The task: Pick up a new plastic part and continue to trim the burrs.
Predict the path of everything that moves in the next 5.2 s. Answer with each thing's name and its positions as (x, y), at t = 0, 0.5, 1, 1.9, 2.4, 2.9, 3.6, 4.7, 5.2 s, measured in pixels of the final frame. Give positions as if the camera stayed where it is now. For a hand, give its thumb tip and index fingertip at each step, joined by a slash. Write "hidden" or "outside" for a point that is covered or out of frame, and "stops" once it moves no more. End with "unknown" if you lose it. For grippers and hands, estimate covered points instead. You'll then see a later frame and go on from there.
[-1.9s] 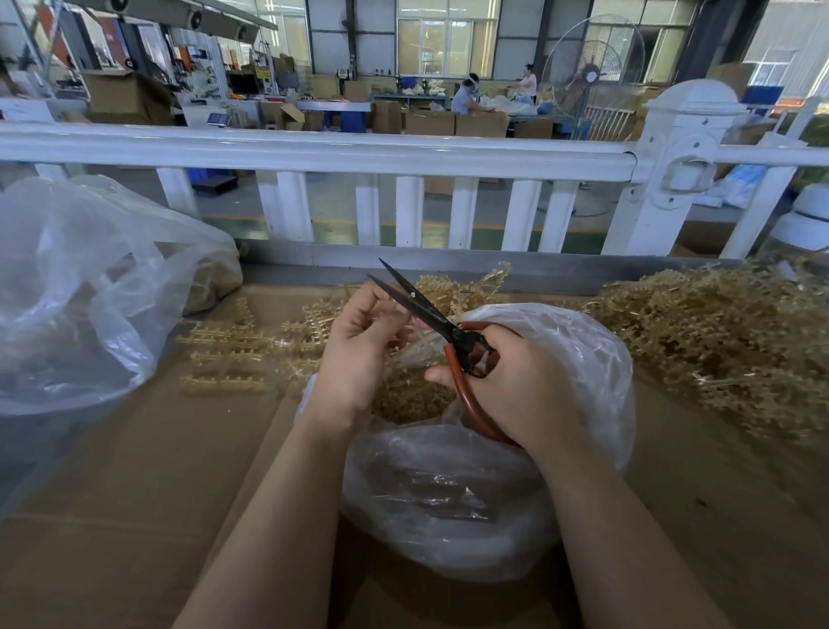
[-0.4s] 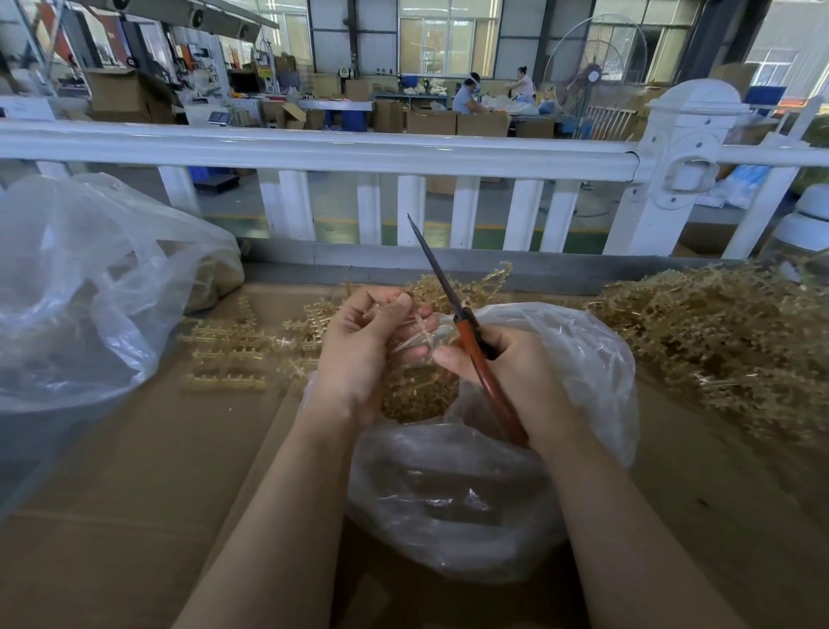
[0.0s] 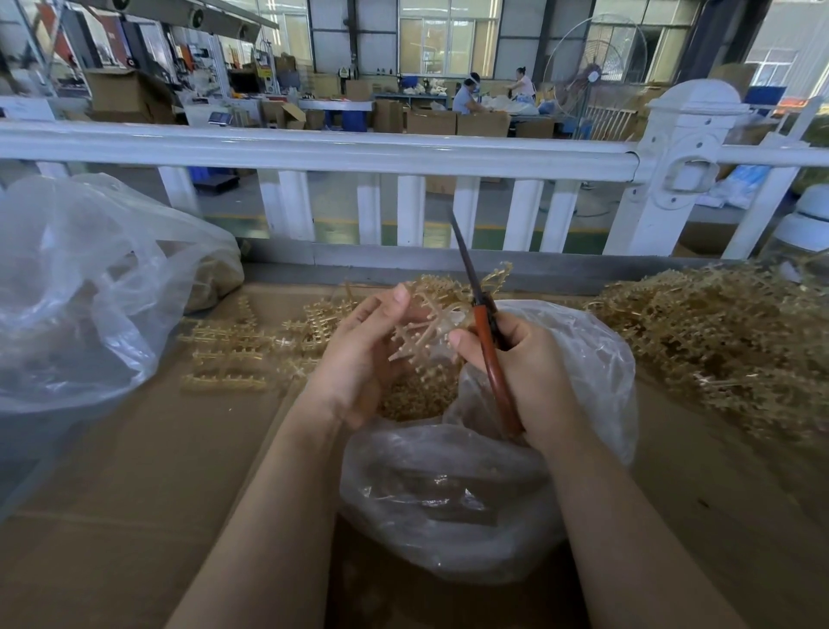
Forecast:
red-handled scissors: (486, 318) (496, 304) (463, 321) (459, 340) stops
golden branched plastic part: (427, 332) (421, 299) (383, 292) (381, 288) (380, 285) (382, 283) (388, 285) (396, 281) (396, 282)
left hand: (419, 286)/(424, 300) (421, 316)/(424, 325) (401, 309)/(403, 301) (398, 310)/(407, 299) (401, 306)/(403, 292) (406, 312)/(409, 301) (409, 313)/(411, 301) (408, 318)/(409, 308) (407, 320)/(406, 309)
right hand: (447, 334)/(453, 336) (455, 318)/(466, 323) (429, 350)/(446, 341) (428, 364)/(455, 339) (426, 363)/(451, 346) (431, 362)/(461, 348) (431, 362)/(466, 354) (432, 363)/(462, 353) (432, 362)/(454, 347)

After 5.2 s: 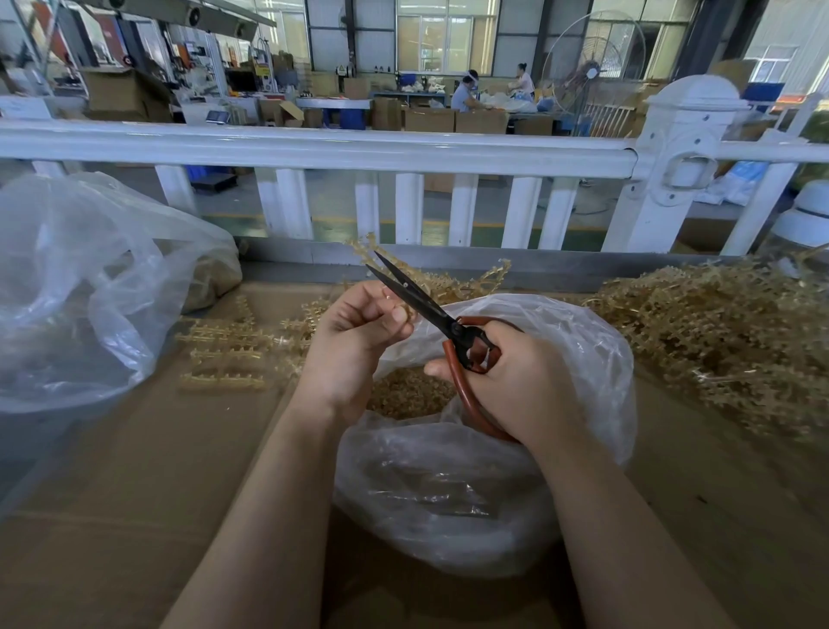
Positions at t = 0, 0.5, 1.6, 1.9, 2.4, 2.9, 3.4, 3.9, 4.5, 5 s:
red-handled scissors: (460, 333) (459, 332) (474, 316) (472, 316) (464, 317) (456, 332) stops
golden branched plastic part: (392, 280) (394, 281) (415, 306) (427, 305) (418, 297) (399, 288) (395, 288) (395, 286) (396, 289) (406, 290)
left hand: (404, 318)/(402, 307) (408, 317)/(409, 299) (442, 344)/(437, 333) (446, 347)/(441, 330) (423, 320)/(428, 321) (399, 312)/(393, 307) (398, 313)/(395, 310) (400, 307)/(391, 301) (402, 314)/(401, 309) (406, 320)/(403, 316)
right hand: (429, 361)/(451, 345) (429, 361)/(458, 350) (444, 332)/(445, 336) (442, 336)/(449, 334) (440, 340)/(449, 340) (423, 359)/(453, 335) (424, 362)/(461, 345) (433, 360)/(461, 346) (430, 358)/(465, 350) (424, 360)/(462, 346)

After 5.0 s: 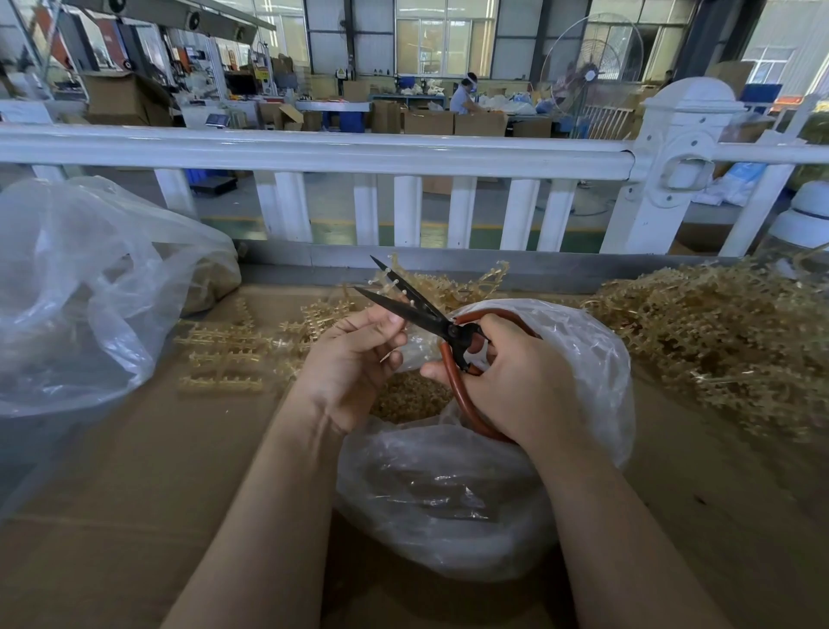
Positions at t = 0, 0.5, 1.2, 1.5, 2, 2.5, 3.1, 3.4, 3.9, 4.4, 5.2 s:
golden branched plastic part: (404, 293) (408, 291) (417, 292) (412, 299) (414, 302) (419, 304) (427, 308) (424, 303) (425, 304) stops
left hand: (404, 323)/(401, 318) (404, 318)/(406, 314) (411, 323)/(408, 315) (381, 296)/(391, 283) (386, 310)/(388, 299) (394, 310)/(386, 286) (391, 309)/(382, 290) (396, 313)/(391, 297) (397, 310)/(385, 295) (401, 314)/(393, 291) (403, 313)/(392, 290)

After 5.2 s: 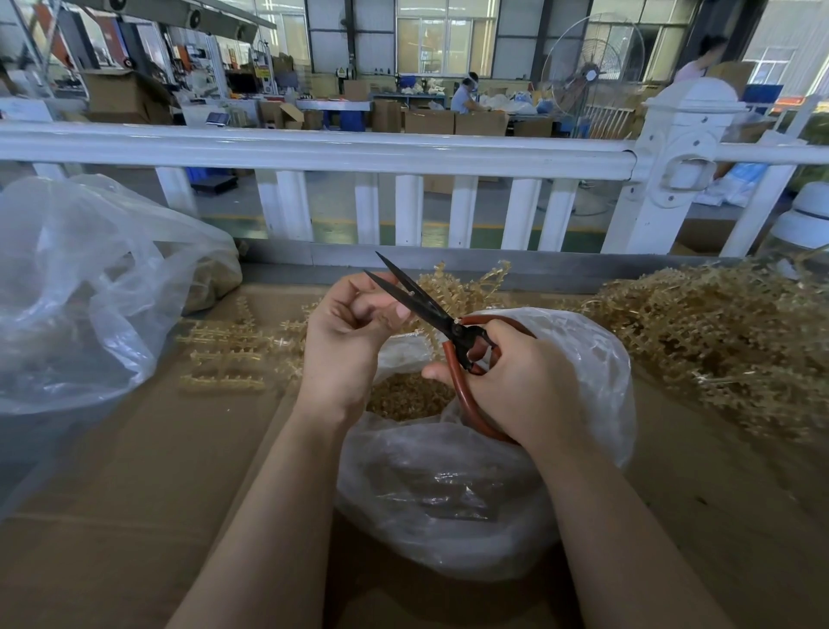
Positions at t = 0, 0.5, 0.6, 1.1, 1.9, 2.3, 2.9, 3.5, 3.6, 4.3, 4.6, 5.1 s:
red-handled scissors: (459, 335) (460, 333) (462, 329) (471, 317) (497, 296) (481, 307) (456, 329) stops
golden branched plastic part: (433, 302) (434, 302) (437, 302) (430, 299) (416, 296) (335, 256) (381, 278) stops
left hand: (405, 311)/(394, 288) (406, 310)/(397, 291) (407, 310)/(397, 286) (395, 306)/(387, 283) (416, 322)/(417, 322) (371, 282)/(380, 270) (405, 303)/(399, 284) (400, 305)/(399, 286) (398, 307)/(398, 287) (398, 305)/(397, 286) (399, 305)/(397, 287) (402, 310)/(401, 291)
right hand: (424, 360)/(457, 345) (429, 359)/(456, 345) (425, 358)/(452, 347) (434, 344)/(442, 334) (455, 328)/(464, 305) (444, 329)/(457, 325) (421, 362)/(448, 338) (419, 363)/(453, 345) (419, 363)/(449, 342) (421, 362)/(454, 349) (419, 364)/(448, 343) (421, 362)/(456, 347)

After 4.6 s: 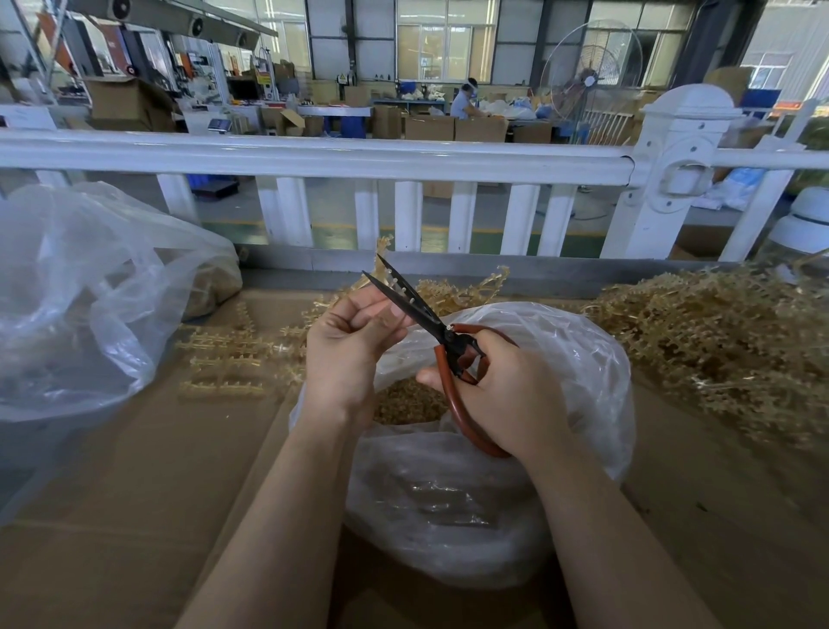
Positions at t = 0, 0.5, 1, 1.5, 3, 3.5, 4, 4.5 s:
red-handled scissors: (451, 341) (452, 338) (453, 337) (453, 335) (479, 321) (487, 312) (495, 304) (496, 308)
golden branched plastic part: (381, 285) (384, 286) (387, 284) (387, 283) (435, 321) (445, 313) (433, 318) (387, 314)
left hand: (399, 311)/(396, 292) (401, 316)/(400, 297) (410, 314)/(407, 296) (409, 313)/(404, 293) (457, 349)/(416, 318) (444, 332)/(427, 324) (449, 331)/(444, 331) (384, 289)/(397, 293)
right hand: (418, 370)/(448, 348) (421, 368)/(455, 352) (420, 368)/(452, 353) (422, 366)/(451, 352) (452, 341)/(455, 337) (453, 338)/(460, 332) (452, 334)/(457, 327) (458, 329)/(457, 333)

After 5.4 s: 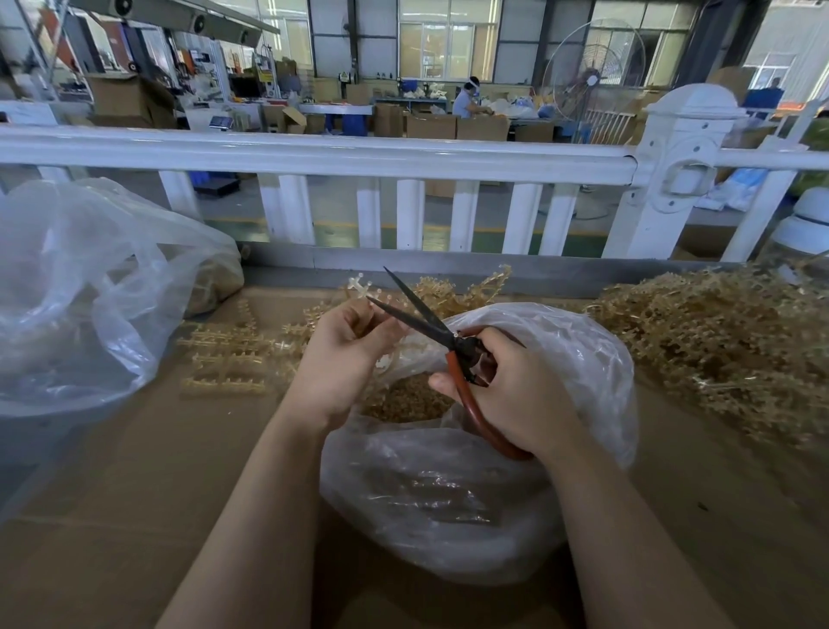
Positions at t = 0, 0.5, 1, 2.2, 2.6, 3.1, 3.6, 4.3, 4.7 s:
golden branched plastic part: (389, 328) (393, 332) (393, 333) (399, 333) (396, 333) (401, 337) stops
left hand: (404, 319)/(402, 325) (397, 327)/(409, 321) (396, 326)/(406, 320) (410, 336)/(412, 327) (391, 318)/(405, 318) (405, 330)/(420, 325) (409, 329)/(415, 333) (401, 318)/(410, 318) (394, 312)/(407, 315)

